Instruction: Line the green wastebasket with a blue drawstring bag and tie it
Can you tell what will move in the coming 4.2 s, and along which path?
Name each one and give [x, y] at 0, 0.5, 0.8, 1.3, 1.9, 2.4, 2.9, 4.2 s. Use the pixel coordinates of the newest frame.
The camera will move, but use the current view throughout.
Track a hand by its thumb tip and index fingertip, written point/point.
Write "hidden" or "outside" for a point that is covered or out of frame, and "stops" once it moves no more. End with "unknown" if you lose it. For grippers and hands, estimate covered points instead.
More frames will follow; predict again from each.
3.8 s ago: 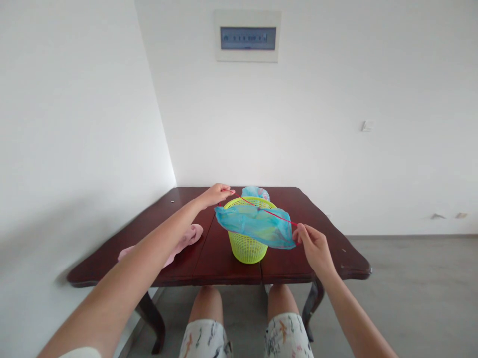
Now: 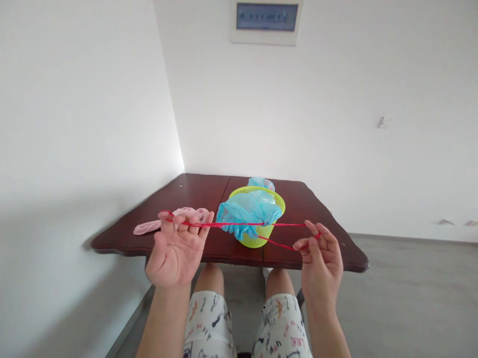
blue drawstring bag: [249, 212] [245, 208] [244, 208] [262, 223] [264, 218] [258, 216] [262, 220] [294, 149]
left hand: [155, 232]/[164, 217] [272, 238]/[265, 200] [270, 210]/[261, 227] [260, 192]/[261, 202] [257, 209]/[270, 207] [246, 201]/[255, 212] [241, 204]/[241, 223] [248, 222]/[241, 218]
right hand: [311, 237]/[317, 227] [285, 227]/[274, 226] [280, 208]/[267, 194] [283, 209]/[291, 233] [277, 206]/[264, 200] [261, 194]/[262, 198] [290, 199]/[286, 204] [288, 160]/[303, 139]

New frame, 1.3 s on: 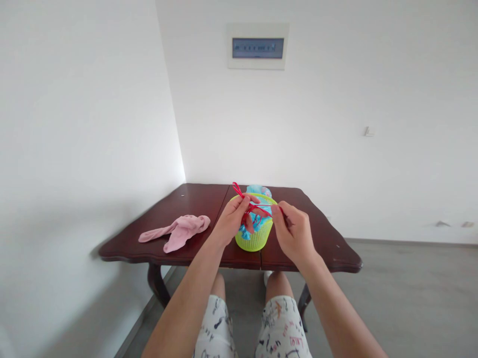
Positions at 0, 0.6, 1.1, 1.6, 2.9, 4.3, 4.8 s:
blue drawstring bag: [255, 221] [257, 216] [252, 215] [256, 218] [289, 158] [281, 207] [281, 207]
green mesh wastebasket: [253, 230] [253, 230] [253, 230] [253, 230] [249, 217] stops
pink towel: [180, 231] [180, 231] [180, 231] [180, 231] [180, 231] hidden [248, 286]
left hand: [253, 195]/[255, 204] [250, 208]/[260, 206] [241, 202]/[249, 211] [237, 204]/[238, 221] [245, 224]/[240, 222] unknown
right hand: [271, 207]/[278, 227] [265, 205]/[256, 201] [252, 196]/[255, 200] [276, 199]/[274, 204] [279, 168]/[292, 150] [283, 279]/[282, 268] unknown

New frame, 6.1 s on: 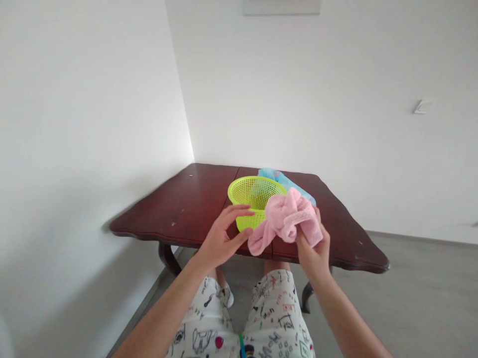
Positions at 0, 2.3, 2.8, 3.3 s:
green mesh wastebasket: [255, 202] [264, 209] stops
pink towel: [287, 220] hidden hidden [270, 212]
left hand: [252, 228]/[253, 214] [258, 215]/[239, 200] stops

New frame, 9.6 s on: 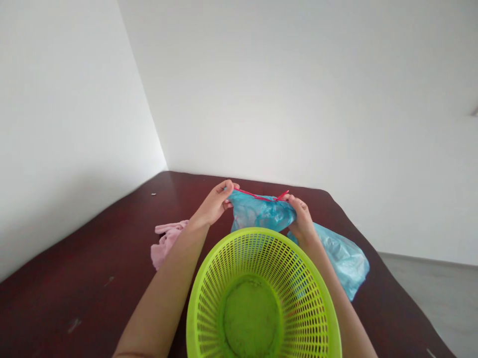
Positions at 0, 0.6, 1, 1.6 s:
left hand: [236, 186]/[230, 194] [215, 174]/[211, 183] unknown
right hand: [290, 196]/[290, 205] [300, 191]/[296, 203] [328, 188]/[308, 208] [290, 213]/[296, 212]

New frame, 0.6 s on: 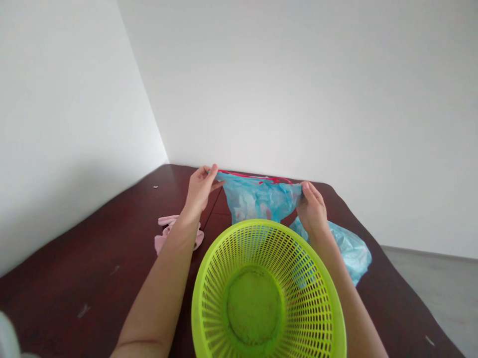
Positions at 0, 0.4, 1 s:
right hand: [304, 182]/[300, 194] [334, 179]/[312, 199] [293, 205]/[299, 204]

